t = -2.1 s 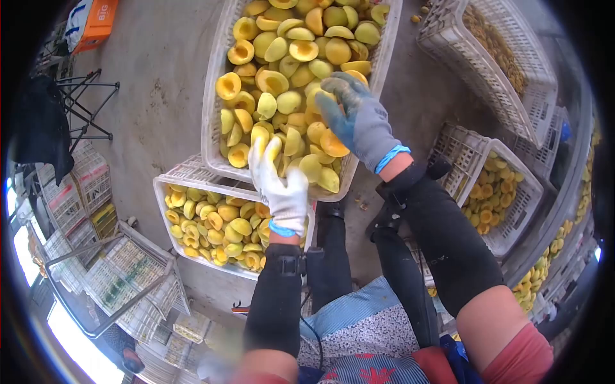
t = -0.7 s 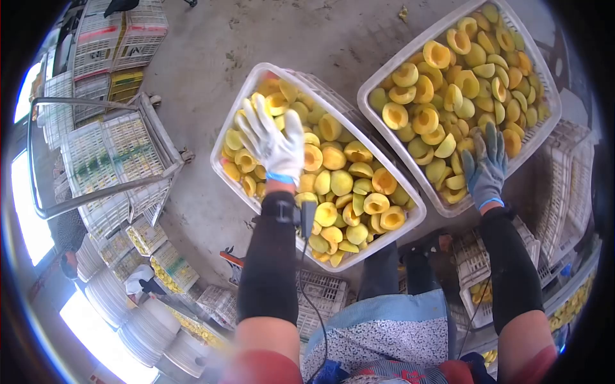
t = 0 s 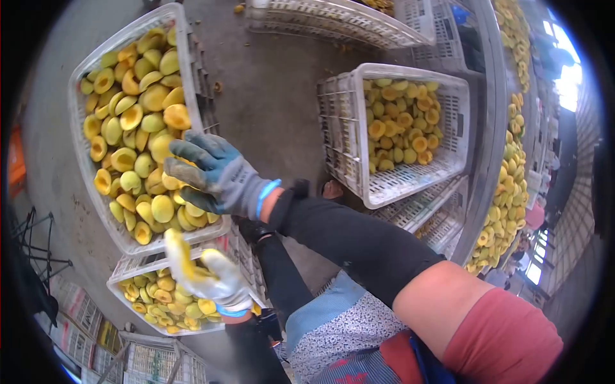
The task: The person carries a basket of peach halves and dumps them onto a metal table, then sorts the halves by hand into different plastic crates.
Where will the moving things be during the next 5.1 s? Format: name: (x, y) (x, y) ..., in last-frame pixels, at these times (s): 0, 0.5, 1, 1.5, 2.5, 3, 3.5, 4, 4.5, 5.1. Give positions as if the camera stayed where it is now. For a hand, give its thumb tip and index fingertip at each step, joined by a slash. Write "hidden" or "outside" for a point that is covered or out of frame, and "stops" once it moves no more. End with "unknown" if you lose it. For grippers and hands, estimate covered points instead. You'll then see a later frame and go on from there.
handful of yellow peach halves: hidden hidden (387, 90) (382, 103) (160, 151) (118, 167) (121, 171) hidden hidden hidden
left hand: (202, 252)/(172, 239) (389, 92)/(359, 86) (395, 79)/(375, 77) (373, 109)/(380, 93) (143, 145)/(138, 126) (117, 177)/(101, 172) (122, 194)/(111, 183) (120, 186)/(108, 181) (404, 127)/(397, 109) (397, 106)/(375, 104)
right hand: (189, 191)/(171, 165) (417, 88)/(429, 87) (398, 86)/(399, 83) (401, 106)/(393, 99) (158, 104)/(155, 106) (121, 167)/(111, 150) (95, 146)/(77, 141) (143, 165)/(128, 135) (441, 129)/(445, 134) (427, 120)/(430, 122)

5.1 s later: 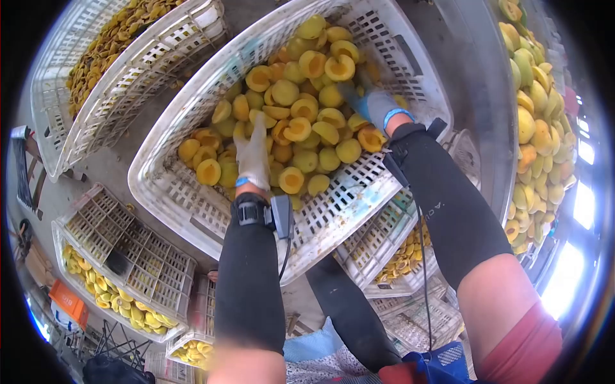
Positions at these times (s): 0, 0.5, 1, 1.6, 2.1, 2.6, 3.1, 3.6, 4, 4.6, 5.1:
handful of yellow peach halves: (312, 130) (320, 128) (306, 131) (263, 190) (79, 328) (82, 308) hidden hidden hidden hidden hidden
left hand: (262, 115)/(249, 121) (289, 123)/(270, 127) (296, 120)/(284, 120) (255, 206)/(234, 175) (81, 333)/(77, 303) (87, 301)/(78, 299) (89, 279)/(83, 272) (130, 301)/(111, 275) (272, 170)/(239, 178) (260, 179)/(245, 192) (272, 166)/(255, 168)
right hand: (336, 88)/(360, 75) (328, 96)/(332, 93) (303, 108)/(309, 105) (308, 157)/(299, 142) (79, 308)/(71, 282) (76, 292)/(69, 277) (95, 293)/(80, 277) (336, 137)/(361, 120) (347, 109)/(356, 108) (315, 145)/(335, 131) (284, 142)/(305, 131)

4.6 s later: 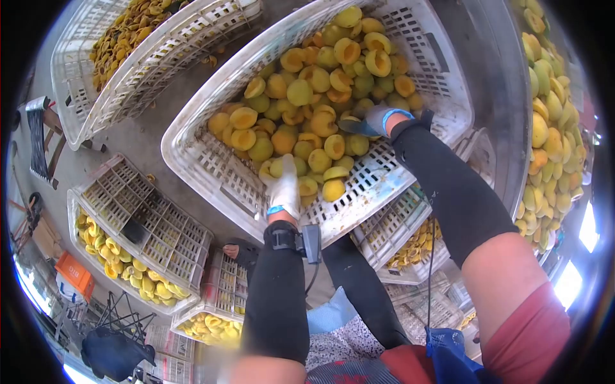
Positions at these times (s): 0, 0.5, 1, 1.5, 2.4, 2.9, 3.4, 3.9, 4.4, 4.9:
handful of yellow peach halves: (315, 154) (316, 150) (310, 151) (313, 149) (151, 255) (132, 311) hidden hidden hidden hidden
left hand: (289, 154)/(271, 166) (303, 142)/(284, 144) (291, 139)/(285, 138) (287, 138)/(288, 135) (123, 291)/(127, 234) (128, 315)/(126, 308) (142, 291)/(134, 294) (138, 289)/(131, 291) (139, 290)/(132, 291) (146, 284)/(140, 284)
right hand: (344, 127)/(362, 115) (315, 121)/(334, 113) (308, 130)/(325, 123) (305, 131)/(320, 128) (182, 207)/(190, 184) (124, 304)/(128, 291) (121, 289)/(109, 280) (106, 273)/(90, 268) (106, 283)/(98, 273) (253, 223)/(246, 202)

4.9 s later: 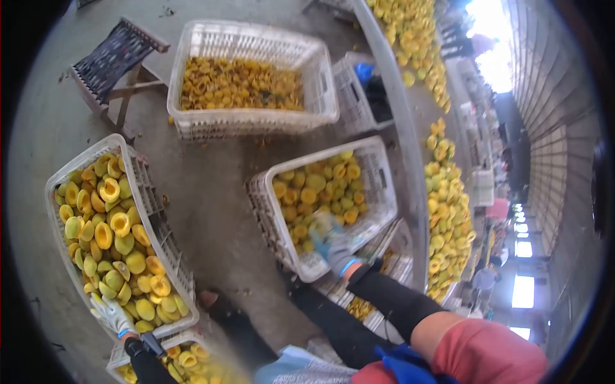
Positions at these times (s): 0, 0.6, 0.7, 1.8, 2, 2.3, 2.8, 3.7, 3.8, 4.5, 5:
handful of yellow peach halves: hidden (326, 173) (326, 173) (322, 173) (324, 175) (319, 180) (315, 186) (268, 219) (193, 244) (100, 274) hidden
left hand: (105, 297)/(93, 295) (316, 176)/(297, 173) (317, 176)/(293, 170) (327, 185)/(302, 172) (324, 178)/(296, 173) (324, 184)/(304, 179) (323, 181)/(306, 179) (274, 223)/(238, 207) (199, 247)/(164, 232) (87, 271)/(71, 271) (93, 258)/(73, 261)
right hand: (313, 231)/(316, 216) (343, 159)/(352, 159) (342, 156)/(350, 151) (328, 181)/(335, 174) (331, 178)/(335, 179) (320, 188)/(317, 182) (317, 185)/(314, 183) (291, 207)/(272, 202) (207, 231)/(198, 216) (114, 262)/(114, 238) (71, 225)/(63, 200)

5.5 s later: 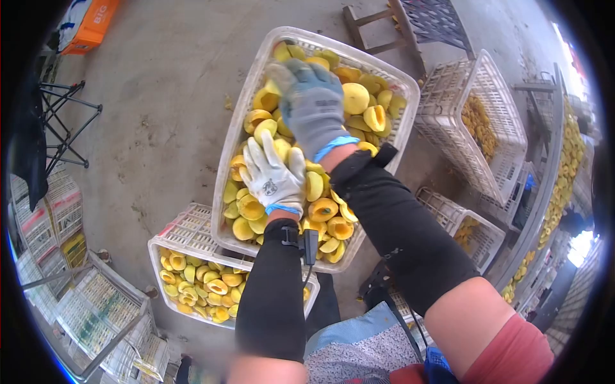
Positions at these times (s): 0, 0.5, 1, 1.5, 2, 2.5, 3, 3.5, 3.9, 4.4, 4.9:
left hand: (292, 153)/(263, 130) (297, 148)/(265, 131) (315, 162)/(297, 140) (314, 161)/(299, 140) (281, 181)/(261, 161) (299, 142)/(273, 130) (225, 275)/(202, 281) (288, 286)/(263, 283) (444, 259)/(426, 250) (442, 265)/(426, 248) (452, 271)/(443, 249)
right hand: (279, 95)/(276, 70) (334, 91)/(343, 64) (330, 205)/(333, 181) (349, 139)/(347, 118) (352, 167)/(357, 151) (337, 126)/(342, 106) (325, 195)/(335, 169) (425, 268)/(441, 258) (446, 246)/(442, 248) (437, 247)/(431, 246) (445, 258)/(442, 249)

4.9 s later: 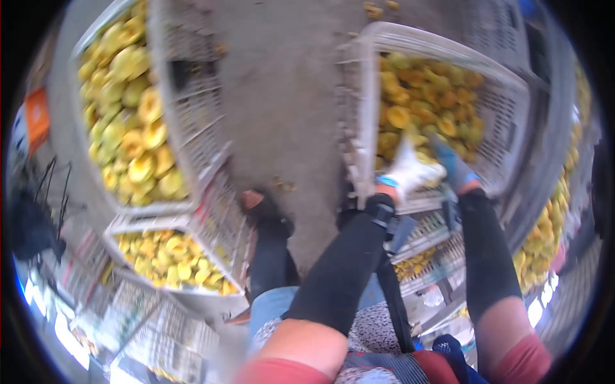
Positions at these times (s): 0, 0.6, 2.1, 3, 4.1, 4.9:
handful of yellow peach halves: (423, 154) (147, 293) (135, 270) hidden hidden hidden
yellow-green peach half: hidden hidden (132, 246) (94, 221) (118, 177) (145, 247)
left hand: (443, 173)/(419, 135) (188, 299)/(152, 250) (124, 258)/(122, 252) (111, 252)/(104, 256) (113, 232)/(119, 233) (162, 271)/(159, 275)
right hand: (431, 150)/(423, 137) (154, 259)/(160, 243) (160, 265)/(149, 250) (91, 212)/(81, 209) (123, 180)/(119, 174) (146, 262)/(134, 250)

